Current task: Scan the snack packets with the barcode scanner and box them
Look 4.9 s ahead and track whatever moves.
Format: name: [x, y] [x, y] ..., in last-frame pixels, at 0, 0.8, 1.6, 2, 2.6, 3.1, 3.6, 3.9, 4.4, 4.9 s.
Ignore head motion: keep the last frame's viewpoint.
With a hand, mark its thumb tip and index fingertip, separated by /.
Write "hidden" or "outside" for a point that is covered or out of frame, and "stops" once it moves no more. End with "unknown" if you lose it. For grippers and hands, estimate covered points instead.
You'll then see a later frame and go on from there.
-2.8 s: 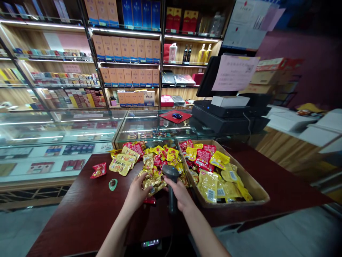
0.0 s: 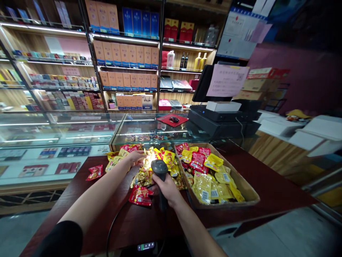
black barcode scanner: [161, 179] [204, 158] [175, 157] [157, 173] [157, 176] [163, 167] [164, 161] [164, 163] [160, 176] [159, 175]
gold foil snack packet: [150, 158] [196, 152] hidden hidden hidden hidden hidden hidden hidden hidden
gold foil snack packet: [142, 179] [142, 179] [142, 179] [144, 177] [148, 173] [150, 165] [151, 159] [152, 157] [150, 150] [150, 151]
left hand: [153, 156]/[148, 155] [198, 145]/[191, 146] [164, 149]/[161, 148] unknown
right hand: [152, 174]/[153, 174] [203, 144]/[203, 147] [170, 152]/[170, 152] [151, 170]/[151, 169] [151, 172]/[151, 170] [157, 164]/[156, 161] [157, 159]/[157, 156] [157, 160]/[157, 158] [151, 172]/[153, 174] [152, 171]/[153, 177]

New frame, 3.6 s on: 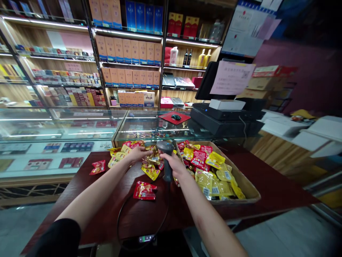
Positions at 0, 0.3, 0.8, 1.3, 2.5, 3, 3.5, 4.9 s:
black barcode scanner: [166, 158] [167, 160] [162, 172] [162, 171] [217, 164] [200, 162] [165, 179] [168, 161]
gold foil snack packet: [153, 156] [154, 154] [152, 147] [152, 148] [195, 158] hidden hidden hidden
red snack packet: [145, 191] [145, 191] [145, 191] [145, 191] [145, 191] [145, 191] [150, 192] [153, 162]
left hand: [155, 153]/[151, 154] [154, 152]/[151, 153] [156, 147]/[149, 147] [155, 146]/[152, 147] [207, 157]/[201, 157] [186, 153]/[182, 151] [153, 194]/[157, 183] [148, 160]/[150, 162]
right hand: [160, 155]/[160, 153] [160, 157]/[160, 155] [154, 168]/[156, 170] [154, 167]/[156, 173] [211, 156]/[208, 154] [194, 156]/[192, 154] [158, 174]/[158, 173] [162, 156]/[162, 154]

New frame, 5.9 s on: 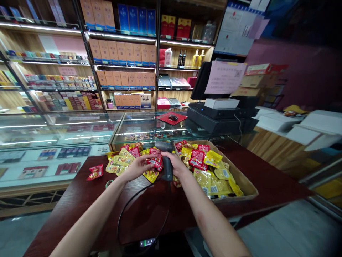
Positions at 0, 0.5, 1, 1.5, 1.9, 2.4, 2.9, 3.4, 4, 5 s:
black barcode scanner: [166, 157] [164, 169] [162, 175] [165, 170] [165, 174] [162, 176] [161, 176] [168, 161] [218, 170] [161, 168]
red snack packet: [155, 160] [153, 150] [153, 149] [153, 149] [154, 148] [153, 147] [152, 147] [153, 151] [199, 157] [219, 174]
left hand: [154, 166]/[157, 154] [158, 158]/[158, 149] [157, 156]/[156, 147] [158, 156]/[156, 148] [156, 149]/[154, 146] [155, 148]/[152, 147] [153, 148]/[151, 146] [154, 153]/[151, 150] [199, 157]/[198, 156] [142, 166]/[141, 160]
right hand: [161, 154]/[161, 154] [156, 162]/[158, 163] [153, 167]/[155, 169] [157, 162]/[159, 165] [156, 167]/[158, 168] [154, 170]/[155, 171] [153, 169]/[154, 172] [162, 157]/[162, 155] [213, 160]/[210, 160] [155, 163]/[155, 162]

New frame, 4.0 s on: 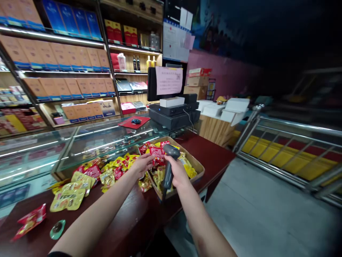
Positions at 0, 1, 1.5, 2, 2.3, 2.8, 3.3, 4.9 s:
black barcode scanner: [170, 163] [121, 179] [113, 188] [119, 179] [118, 182] [120, 183] [115, 190] [121, 174]
red snack packet: [157, 156] [177, 165] stops
gold foil snack packet: [108, 177] [104, 178] [102, 187] [104, 182] [106, 183] [107, 171] [103, 165] [112, 171]
left hand: [156, 155]/[155, 154] [103, 184]/[100, 177] [106, 186]/[103, 182] [99, 184]/[94, 175] [97, 178]/[101, 177] [107, 166]/[104, 165] [107, 163]/[103, 160] [111, 164]/[109, 163]
right hand: [164, 155]/[164, 155] [113, 176]/[115, 175] [105, 186]/[106, 184] [113, 177]/[114, 174] [112, 181]/[112, 177] [110, 182]/[114, 180] [102, 188]/[108, 189] [113, 171]/[115, 169]

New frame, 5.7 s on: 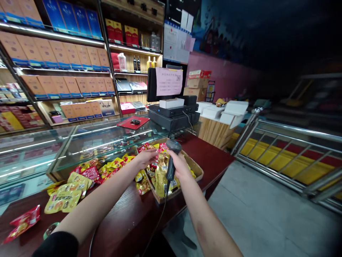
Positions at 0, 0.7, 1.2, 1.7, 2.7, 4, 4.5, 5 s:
black barcode scanner: [172, 156] [123, 184] [120, 192] [123, 189] [116, 173] [109, 199] stops
yellow snack packet: [100, 199] [100, 199] [105, 201] [103, 192] hidden [109, 164] [112, 166] [112, 166]
left hand: [160, 153]/[159, 150] [105, 180]/[105, 174] [112, 205]/[109, 191] [97, 190]/[103, 189] unknown
right hand: [166, 149]/[166, 149] [114, 181]/[115, 179] [113, 188]/[114, 188] [113, 187]/[115, 186] [106, 181]/[108, 176] [96, 198]/[103, 196] stops

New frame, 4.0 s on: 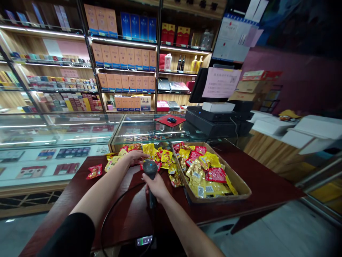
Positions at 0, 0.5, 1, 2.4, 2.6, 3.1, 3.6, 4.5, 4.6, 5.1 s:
black barcode scanner: [151, 178] [151, 181] [151, 181] [188, 156] [166, 162] [159, 169] [156, 165] [159, 171] [161, 169] [164, 169]
yellow snack packet: [149, 151] [150, 154] [149, 154] [199, 149] stops
red snack packet: [143, 166] [143, 166] [143, 166] [143, 166] [143, 166] [143, 166] [147, 162] [146, 165] [148, 163] [149, 157]
left hand: [151, 157]/[144, 155] [152, 160]/[146, 157] [151, 159]/[144, 157] [165, 144]/[164, 144] [146, 155]/[145, 155] [142, 171]/[143, 164] [145, 166]/[145, 163] [142, 157]/[141, 155] [145, 159]/[144, 157] [150, 154]/[147, 154]
right hand: [143, 173]/[145, 174] [142, 175]/[145, 177] [144, 175]/[146, 176] [186, 146]/[184, 147] [162, 155]/[161, 157] [154, 162]/[155, 163] [150, 161]/[151, 159] [155, 167]/[154, 164] [157, 165]/[156, 163] [158, 164]/[159, 163]

